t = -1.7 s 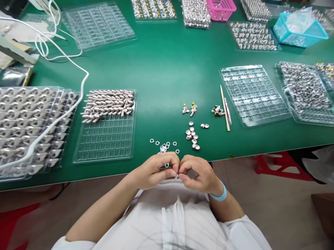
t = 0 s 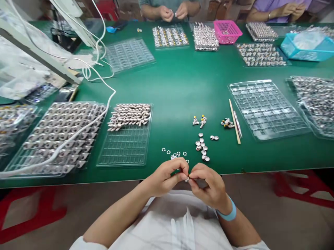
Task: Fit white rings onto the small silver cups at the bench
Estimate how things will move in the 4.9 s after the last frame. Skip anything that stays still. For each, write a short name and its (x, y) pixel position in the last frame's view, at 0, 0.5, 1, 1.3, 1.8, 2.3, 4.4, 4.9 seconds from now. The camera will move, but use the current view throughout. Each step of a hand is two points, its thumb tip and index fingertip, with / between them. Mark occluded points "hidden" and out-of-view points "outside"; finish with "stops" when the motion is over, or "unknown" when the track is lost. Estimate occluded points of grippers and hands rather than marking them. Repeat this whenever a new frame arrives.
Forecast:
clear plastic tub: (19, 86) (19, 86) (19, 86) (19, 86) (19, 86) (19, 86) outside (101, 81)
small silver part with yellow tab: (187, 178) (195, 169) (197, 170) (183, 185) (168, 166) (153, 192) hidden hidden
left hand: (187, 174)/(186, 178) (179, 160)/(179, 165) (172, 151)/(170, 154) (165, 148)/(170, 149) (150, 153)/(161, 149) (150, 153)/(159, 149) outside/(9, 100) (96, 86)/(93, 81)
right hand: (192, 180)/(191, 179) (198, 171)/(198, 173) (202, 170)/(202, 174) (186, 185)/(187, 188) (170, 165)/(173, 171) (152, 190)/(160, 191) unknown

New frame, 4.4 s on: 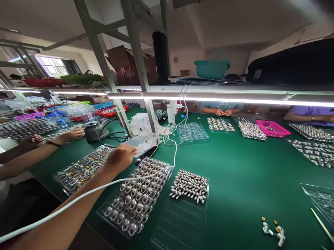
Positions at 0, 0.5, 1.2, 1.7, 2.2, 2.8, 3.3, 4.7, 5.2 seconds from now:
clear plastic tub: (142, 144) (177, 150) (181, 152) stops
left hand: (137, 153)/(138, 155) (176, 155)/(175, 150) outside outside outside outside outside (182, 140)/(180, 139) (185, 140)/(184, 139)

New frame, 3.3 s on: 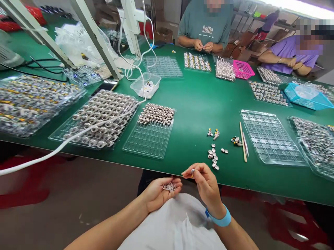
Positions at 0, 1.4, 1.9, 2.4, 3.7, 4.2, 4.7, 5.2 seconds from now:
bunch of white rings: (169, 187) hidden hidden hidden (153, 91) stops
small silver part with yellow tab: (193, 172) hidden hidden (207, 169) (217, 174) (209, 173) (206, 171) (205, 171)
small silver cup: hidden hidden hidden (217, 162) (217, 169) stops
left hand: (174, 179)/(178, 180) (148, 70)/(146, 71) (152, 70)/(151, 69) (159, 83)/(156, 86) (209, 168)/(210, 168) (208, 162)/(209, 161) (202, 166)/(206, 164) (200, 166)/(205, 164)

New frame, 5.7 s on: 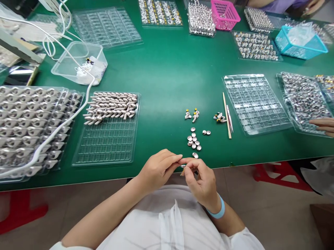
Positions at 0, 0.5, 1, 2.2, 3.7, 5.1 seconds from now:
small silver part with yellow tab: (183, 167) (187, 162) (183, 163) (179, 165) (180, 162) (181, 164)
right hand: (186, 169)/(185, 170) (193, 161)/(192, 166) (187, 162)/(188, 167) (180, 164)/(183, 167) (184, 167)/(182, 162) (183, 166)/(185, 168)

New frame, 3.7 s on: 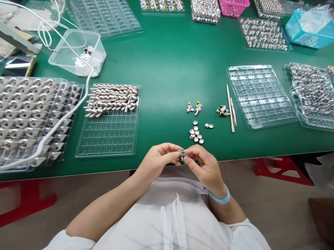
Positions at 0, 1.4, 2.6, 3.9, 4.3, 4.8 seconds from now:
small silver part with yellow tab: (182, 155) (183, 157) (187, 160) (185, 161) (188, 158) (188, 160)
left hand: (183, 153)/(183, 151) (183, 158)/(186, 156) (188, 162)/(186, 159) (182, 161)/(182, 160) (186, 159)/(187, 158) (189, 163)/(184, 156)
right hand: (186, 159)/(184, 155) (185, 159)/(188, 161) (192, 159)/(190, 155) (190, 163)/(185, 157) (195, 159)/(190, 154) (191, 157)/(186, 156)

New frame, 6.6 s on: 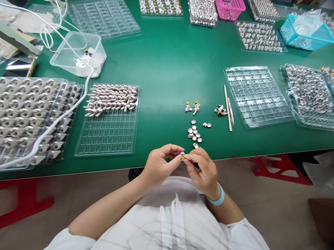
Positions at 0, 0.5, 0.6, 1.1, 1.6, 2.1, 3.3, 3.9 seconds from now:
left hand: (183, 156)/(184, 153) (183, 156)/(186, 150) (183, 156)/(186, 151) (180, 158)/(187, 153) (183, 161)/(190, 156) (181, 156)/(185, 154) (179, 154)/(182, 153) (182, 151)/(184, 150)
right hand: (188, 162)/(184, 158) (190, 160)/(186, 157) (188, 160)/(185, 157) (188, 158)/(187, 160) (189, 157)/(188, 161) (187, 156)/(185, 158) (181, 154)/(182, 158) (181, 163)/(180, 159)

